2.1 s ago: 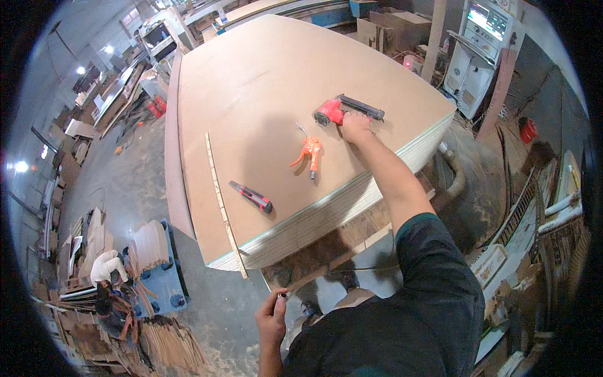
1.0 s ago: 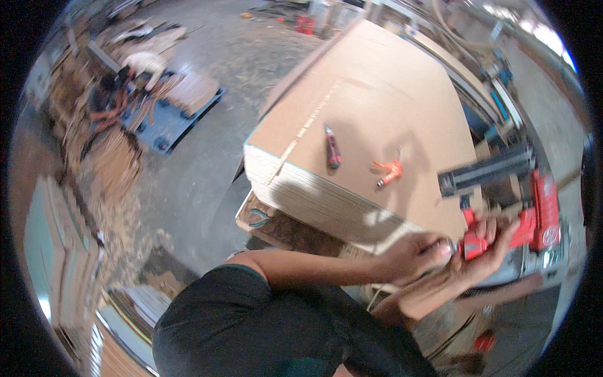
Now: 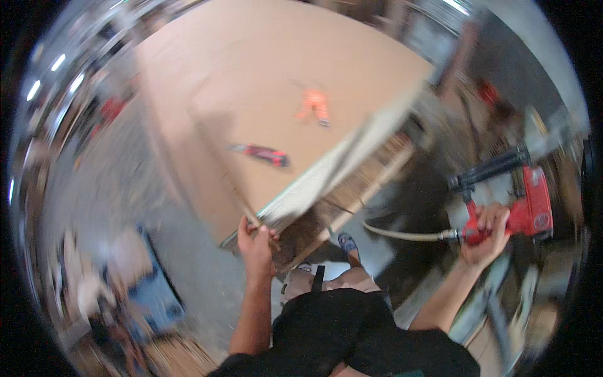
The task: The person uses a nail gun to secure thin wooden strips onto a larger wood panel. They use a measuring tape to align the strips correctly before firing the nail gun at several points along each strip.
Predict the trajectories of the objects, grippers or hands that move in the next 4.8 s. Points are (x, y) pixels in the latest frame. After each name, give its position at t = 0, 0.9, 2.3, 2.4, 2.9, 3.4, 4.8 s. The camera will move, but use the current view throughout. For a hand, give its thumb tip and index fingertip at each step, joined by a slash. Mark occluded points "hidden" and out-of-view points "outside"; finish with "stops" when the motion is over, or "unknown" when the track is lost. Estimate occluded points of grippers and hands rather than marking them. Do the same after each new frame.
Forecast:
translucent air hose with metal coupler: (400, 236) outside hidden hidden hidden hidden hidden
long thin wooden strip: (226, 174) (405, 331) outside hidden hidden hidden outside
left hand: (265, 226)/(253, 218) (334, 364)/(332, 359) unknown

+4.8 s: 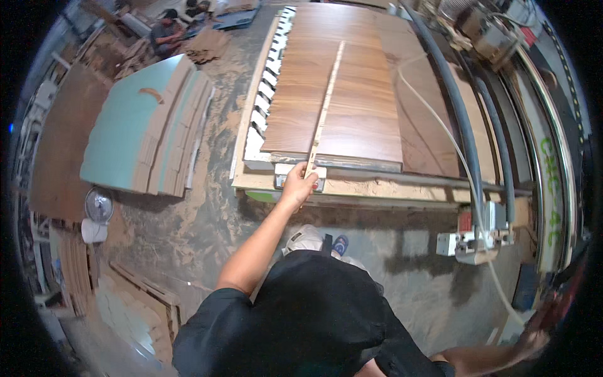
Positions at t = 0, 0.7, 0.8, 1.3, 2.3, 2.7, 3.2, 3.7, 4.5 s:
red and black pneumatic nail gun: hidden (368, 108) (354, 110) (337, 117) stops
translucent air hose with metal coupler: hidden (465, 157) (459, 159) (465, 173) (469, 183) (470, 181) (467, 182) stops
long thin wooden strip: (326, 106) (284, 115) (287, 121) (287, 118) (285, 113) (285, 113) (284, 111) (285, 109) (289, 108)
left hand: (318, 174)/(316, 169) (295, 163)/(281, 148) (295, 171)/(279, 153) (297, 191)/(290, 185) (287, 180)/(277, 170) (287, 177)/(278, 165) (283, 174)/(274, 162) (288, 164)/(280, 156) (288, 161)/(290, 132)

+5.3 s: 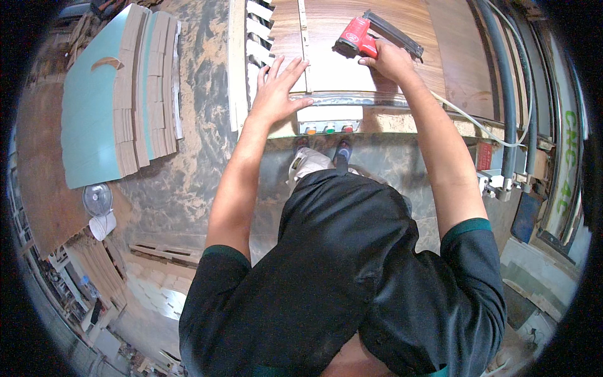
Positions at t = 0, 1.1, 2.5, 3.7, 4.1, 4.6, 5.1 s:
red and black pneumatic nail gun: (367, 41) (367, 41) (368, 41) (370, 54) (353, 61) (338, 54) (357, 32)
translucent air hose with metal coupler: (511, 145) (512, 145) (513, 145) (512, 150) (518, 130) (518, 126) (514, 121)
long thin wooden strip: (304, 34) (303, 31) (302, 22) (301, 14) stops
left hand: (311, 103)/(307, 63) (311, 99)/(307, 66) (305, 104)/(307, 67) (314, 94)/(305, 68) (313, 95)/(308, 65) (315, 93)/(302, 51) (313, 96)/(307, 61)
right hand: (358, 62)/(375, 51) (357, 62)/(375, 52) (358, 63)/(374, 52) (376, 68)/(378, 58) (354, 77)/(364, 70) (342, 70)/(357, 62) (363, 48)/(359, 27)

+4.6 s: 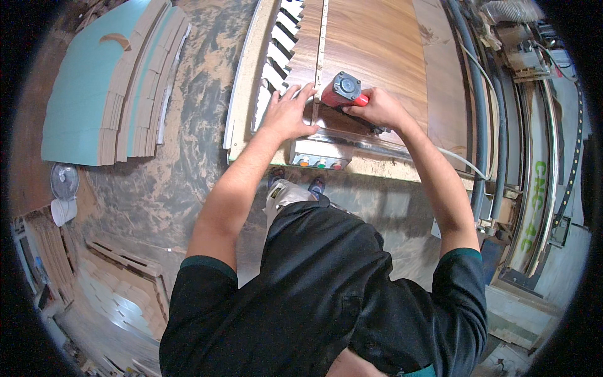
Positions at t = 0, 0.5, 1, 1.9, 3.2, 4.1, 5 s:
red and black pneumatic nail gun: (350, 97) (366, 81) (367, 76) (379, 82) stops
left hand: (315, 127)/(312, 86) (313, 130)/(314, 96) (313, 131)/(313, 99) (303, 82)/(305, 72) (319, 61)/(324, 39) (308, 63)/(315, 36) (313, 63)/(313, 42)
right hand: (346, 111)/(359, 107) (365, 95)/(366, 75) (362, 86)/(364, 67) (323, 72)/(323, 67) (328, 82)/(326, 64) (322, 74)/(319, 64) (326, 77)/(322, 66)

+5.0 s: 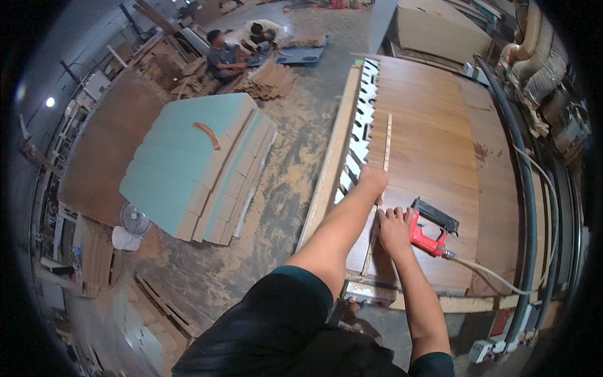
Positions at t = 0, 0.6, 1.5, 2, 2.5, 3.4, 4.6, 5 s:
red and black pneumatic nail gun: (429, 231) (418, 226) (403, 252) (394, 250) (394, 250) (417, 245) (411, 245) (411, 245)
translucent air hose with metal coupler: (532, 290) (532, 290) (534, 282) (535, 268) (531, 261) (499, 225) (437, 222) (437, 222)
long thin wooden strip: (382, 190) (380, 199) (380, 209) stops
right hand: (384, 224)/(382, 212) (426, 242)/(424, 217) (396, 264)/(409, 263) (396, 263)/(409, 259) (394, 264)/(410, 261) (423, 253)/(423, 236) (365, 277)/(371, 267) (365, 276)/(370, 267)

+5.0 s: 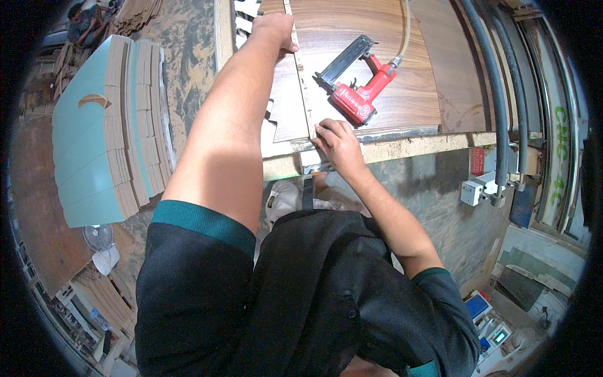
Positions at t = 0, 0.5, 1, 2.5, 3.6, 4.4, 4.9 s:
red and black pneumatic nail gun: (357, 85) (357, 85) (357, 89) (337, 95) (331, 71) (329, 71) (336, 71)
translucent air hose with metal coupler: (407, 28) (407, 28) (403, 9) (395, 51) (448, 31) (459, 27) (479, 41)
long thin wooden strip: (298, 58) (297, 55) (298, 54) (302, 55) (298, 44) stops
right hand: (316, 140)/(317, 127) (368, 104)/(358, 87) (373, 98)/(355, 77) (346, 110)/(361, 102) (338, 88)/(355, 79) (340, 86)/(351, 75) (345, 87)/(358, 76)

